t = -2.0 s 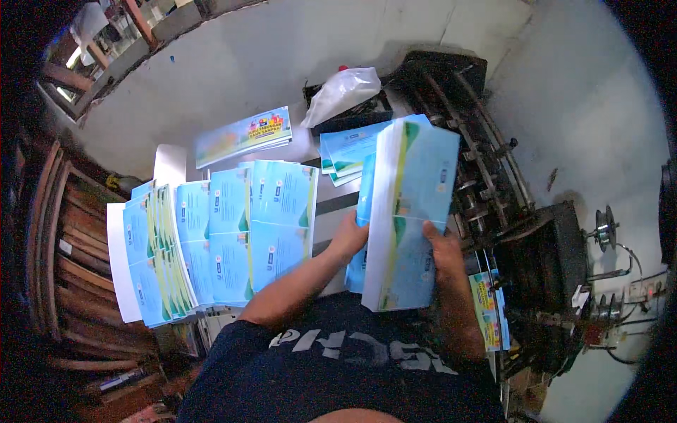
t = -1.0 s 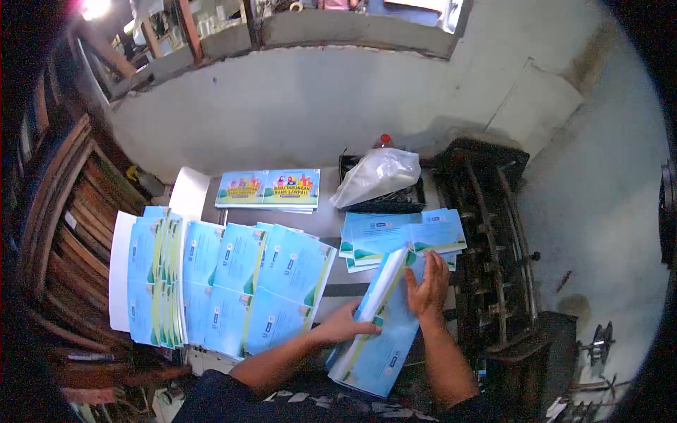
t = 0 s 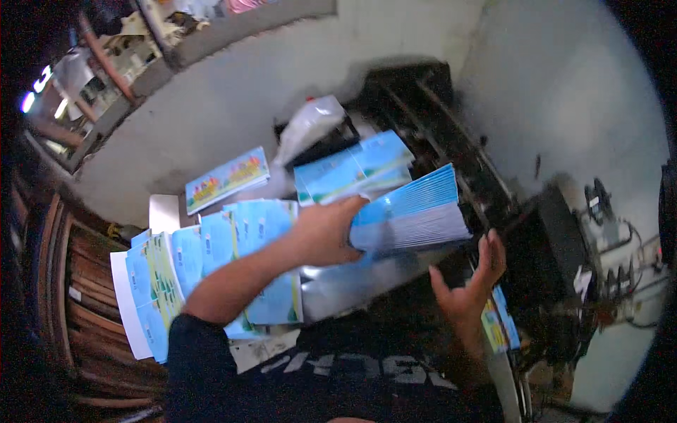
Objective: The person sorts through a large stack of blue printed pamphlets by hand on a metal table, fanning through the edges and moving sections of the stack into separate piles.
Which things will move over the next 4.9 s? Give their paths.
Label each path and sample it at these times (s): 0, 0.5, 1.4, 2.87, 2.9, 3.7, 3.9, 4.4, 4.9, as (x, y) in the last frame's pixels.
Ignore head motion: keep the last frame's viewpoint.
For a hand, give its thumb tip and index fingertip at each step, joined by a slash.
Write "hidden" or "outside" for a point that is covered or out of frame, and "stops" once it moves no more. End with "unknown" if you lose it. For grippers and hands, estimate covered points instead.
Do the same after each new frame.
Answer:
stack of blue pamphlets: (402, 219) (359, 246) (368, 252) (374, 291) (372, 302) outside outside outside outside
left hand: (357, 253)/(360, 209) (341, 258)/(367, 229) (309, 247)/(316, 199) (316, 242)/(323, 217) (320, 251)/(327, 223) (450, 416)/(459, 402) outside outside outside
right hand: (432, 270)/(479, 234) (409, 282)/(415, 230) (420, 300)/(445, 252) (390, 340)/(424, 316) (388, 353)/(419, 332) outside outside outside outside

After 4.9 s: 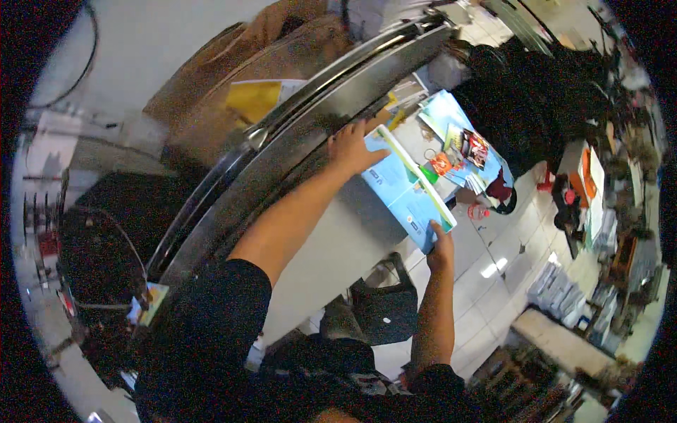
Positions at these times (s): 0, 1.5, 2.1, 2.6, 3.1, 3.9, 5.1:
thick stack of blue pamphlets: hidden outside outside (213, 418) (209, 416) (210, 415) (212, 420)
left hand: (381, 156)/(358, 127) outside outside outside outside outside outside
right hand: (432, 221)/(435, 214) outside outside/(173, 414) outside/(186, 420) outside/(184, 419) outside/(184, 416) outside/(183, 417)

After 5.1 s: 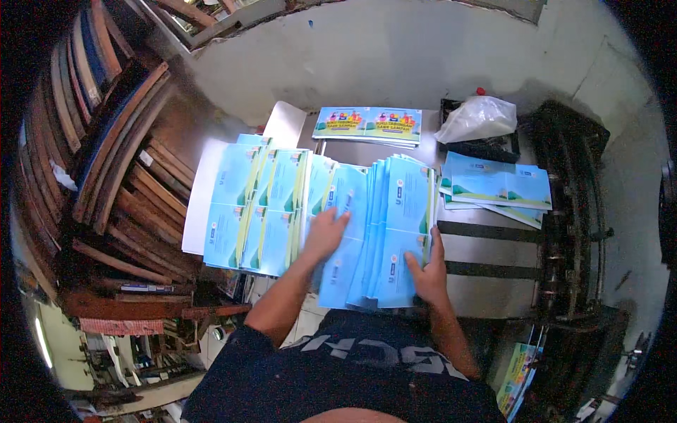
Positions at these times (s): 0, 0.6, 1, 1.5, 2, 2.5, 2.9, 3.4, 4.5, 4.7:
thick stack of blue pamphlets: (389, 233) (424, 251) (416, 243) (406, 241) (401, 241) (403, 238) (397, 237) (402, 236) (383, 216) (430, 218)
left hand: (350, 212)/(341, 214) (402, 193)/(401, 202) (355, 142)/(356, 160) (371, 219)/(357, 220) (354, 228)/(333, 209) (349, 204)/(326, 195) (353, 216)/(347, 208) (377, 220)/(360, 204) (384, 218)/(380, 198) (394, 252)/(398, 206)
right hand: (411, 256)/(438, 229) (460, 231)/(439, 218) (451, 232)/(440, 223) (423, 246)/(442, 220) (428, 244)/(448, 221) (439, 242)/(450, 224) (435, 243)/(449, 223) (438, 240)/(450, 217) (392, 243)/(428, 205) (518, 250)/(532, 229)

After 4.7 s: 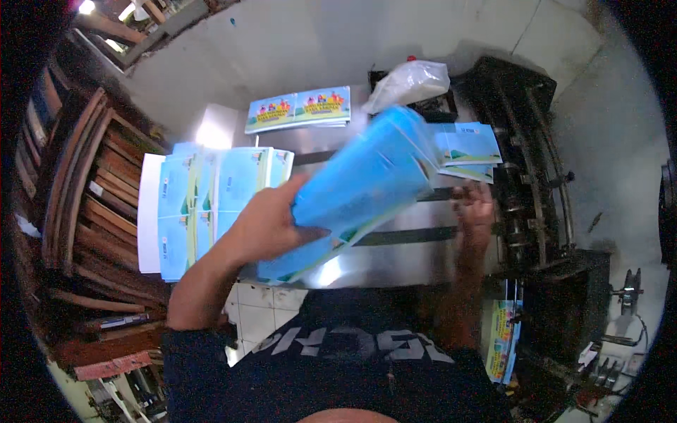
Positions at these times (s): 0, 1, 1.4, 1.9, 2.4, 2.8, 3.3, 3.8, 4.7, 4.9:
thick stack of blue pamphlets: (354, 190) (363, 251) (361, 264) (356, 266) (356, 272) (356, 270) (357, 248) (359, 236) stops
left hand: (324, 233)/(319, 185) (238, 212)/(289, 192) (253, 230)/(285, 226) (251, 241)/(288, 218) (265, 251)/(280, 229) (283, 280)/(277, 237) (301, 281)/(281, 240) (307, 259)/(290, 227) stops
right hand: (465, 205)/(477, 180) (481, 224)/(445, 195) (474, 248)/(446, 228) (463, 268)/(439, 236) (437, 288)/(441, 245) (419, 304)/(441, 254) (422, 270)/(440, 244) (424, 278)/(435, 238) (399, 279)/(405, 261) (399, 271)/(404, 259)

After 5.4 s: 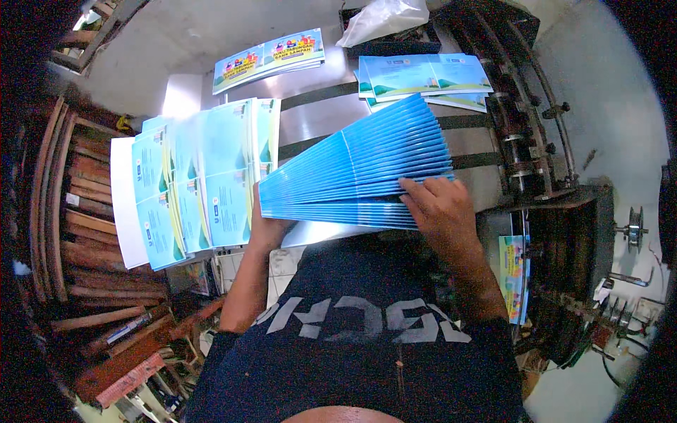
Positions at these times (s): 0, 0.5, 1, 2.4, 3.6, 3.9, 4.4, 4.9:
thick stack of blue pamphlets: (358, 174) (358, 181) (359, 178) (354, 181) (362, 188) (363, 192) (361, 198) (358, 199)
thin bunch of blue pamphlets: hidden hidden (432, 65) (427, 78) stops
left hand: (303, 207)/(275, 180) (304, 214)/(275, 181) (303, 216)/(280, 180) (306, 209)/(294, 190) (313, 225)/(277, 184) (310, 223)/(280, 183) (311, 225)/(293, 192) (310, 224)/(291, 192)
right hand: (408, 199)/(405, 180) (412, 202)/(410, 190) (475, 63)/(468, 42) (415, 186)/(409, 152) (427, 201)/(454, 151) (429, 207)/(453, 158) (419, 180)/(418, 152) (427, 217)/(413, 153)

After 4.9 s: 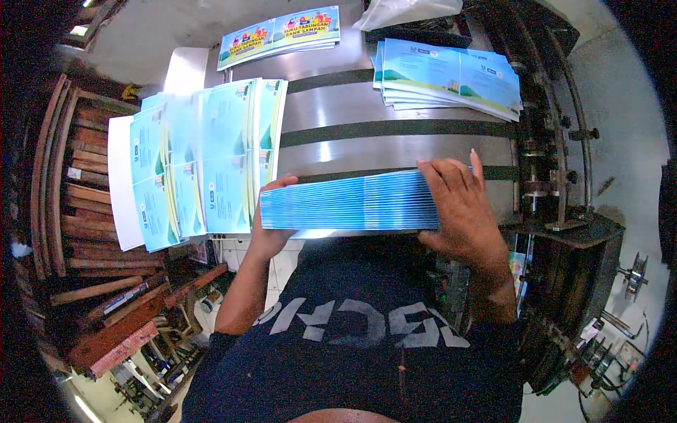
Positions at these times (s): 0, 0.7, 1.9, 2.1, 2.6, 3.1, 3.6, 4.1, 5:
thick stack of blue pamphlets: (360, 202) (365, 200) (370, 199) (368, 200) (369, 203) (367, 202) (377, 193) (375, 194) (359, 199)
left hand: (307, 219)/(290, 184) (306, 217)/(292, 185) (304, 218)/(295, 187) (307, 219)/(295, 190) (312, 224)/(272, 167) (313, 215)/(294, 181) (341, 184)/(327, 169) (347, 198)/(322, 177) (311, 197)/(307, 182)
right hand: (430, 231)/(425, 163) (429, 210)/(425, 192) (486, 79)/(488, 59) (456, 112)/(456, 89) (430, 227)/(466, 172) (435, 216)/(452, 183) (391, 172)/(416, 123) (391, 163)/(404, 123) (424, 227)/(433, 200)

